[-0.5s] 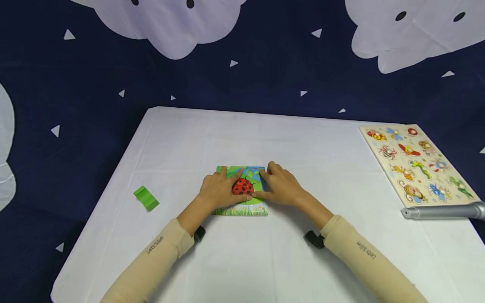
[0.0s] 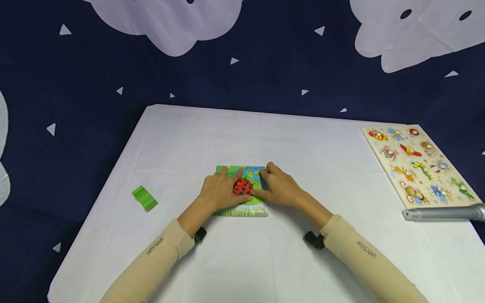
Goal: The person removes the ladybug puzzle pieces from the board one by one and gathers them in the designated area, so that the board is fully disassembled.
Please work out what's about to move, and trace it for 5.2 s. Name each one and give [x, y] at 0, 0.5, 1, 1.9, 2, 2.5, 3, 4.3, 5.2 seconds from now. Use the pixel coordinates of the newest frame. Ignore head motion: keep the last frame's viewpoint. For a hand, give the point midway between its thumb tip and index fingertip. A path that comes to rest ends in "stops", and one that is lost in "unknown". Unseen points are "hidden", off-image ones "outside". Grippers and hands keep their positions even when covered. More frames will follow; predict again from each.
blue and green corner puzzle piece: [255, 173] [255, 173] [255, 173] [311, 171] [320, 173] [335, 178] hidden [333, 177] [333, 177]
left hand: [248, 183] [249, 184] [248, 184] [249, 184] [249, 184] [249, 185] [249, 184] [236, 182] [237, 182]
right hand: [258, 182] [258, 180] [258, 178] [315, 174] [323, 175] [338, 181] [304, 177] [249, 182] [248, 180]

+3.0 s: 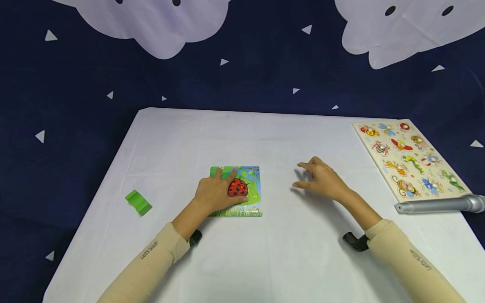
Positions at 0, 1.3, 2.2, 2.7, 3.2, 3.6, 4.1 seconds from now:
blue, green and red edge puzzle piece: [238, 173] [235, 173] [235, 173] [235, 172] [235, 173] [236, 172] [266, 169]
left hand: [243, 184] [230, 182] stops
right hand: [297, 175] [243, 182] [242, 180] [243, 176] [241, 174] [242, 175] [271, 172]

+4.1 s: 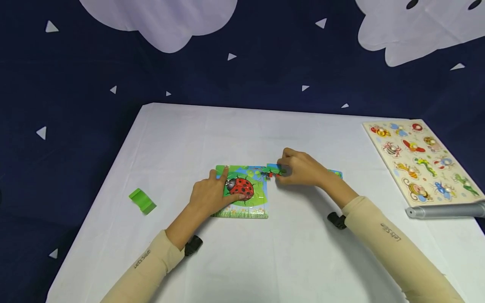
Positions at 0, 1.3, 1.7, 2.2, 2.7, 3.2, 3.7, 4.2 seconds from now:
blue, green and red edge puzzle piece: [273, 170] [306, 170] stops
left hand: [236, 182] [233, 182] [225, 184] stops
right hand: [278, 173] [301, 172] [273, 174] [245, 180] [230, 185] [229, 188] [231, 183] [233, 183]

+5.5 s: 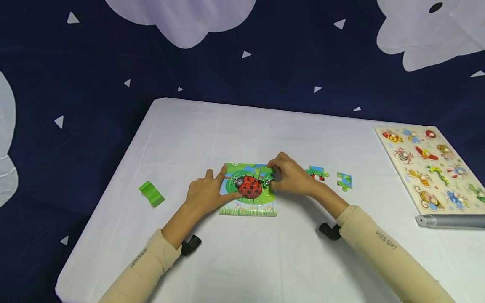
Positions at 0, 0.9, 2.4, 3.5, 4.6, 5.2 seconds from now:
green corner puzzle piece with ladybug eye: [266, 173] [289, 168] stops
left hand: [233, 181] [233, 181] [256, 193] stops
right hand: [271, 177] [291, 171] [269, 191] stops

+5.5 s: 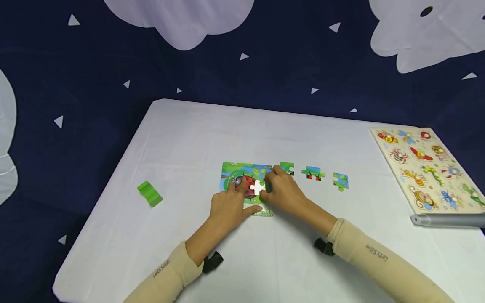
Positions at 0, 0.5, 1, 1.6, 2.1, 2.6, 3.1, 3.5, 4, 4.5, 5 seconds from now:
red and light green edge puzzle piece: [259, 187] [262, 187] [262, 187] [262, 187] [262, 184] [304, 193] [336, 200] [342, 201] stops
left hand: [253, 195] [253, 195] [253, 195] [253, 195] [253, 195] [254, 195] [254, 194] [254, 195] [252, 194] [240, 193] [239, 192]
right hand: [265, 188] [268, 190] [267, 190] [267, 188] [269, 187] [311, 195] [343, 203] [348, 204] [334, 201] [296, 198] [258, 186]

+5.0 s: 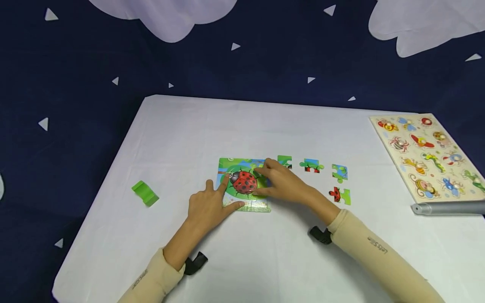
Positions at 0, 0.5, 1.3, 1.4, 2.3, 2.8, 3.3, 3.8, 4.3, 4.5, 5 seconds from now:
red black-spotted puzzle piece: [244, 183] [244, 183] [243, 183] [242, 182] [242, 181] [252, 182] [297, 187] [313, 188] stops
left hand: [235, 189] [236, 190] [236, 189] [236, 190] [236, 190] [236, 190] [236, 190] [236, 190] [235, 190] [232, 189] [225, 189]
right hand: [255, 183] [245, 183] [242, 185] [243, 184] [246, 185] [257, 183] [299, 188] [315, 189] [305, 188] [291, 188] [251, 184]

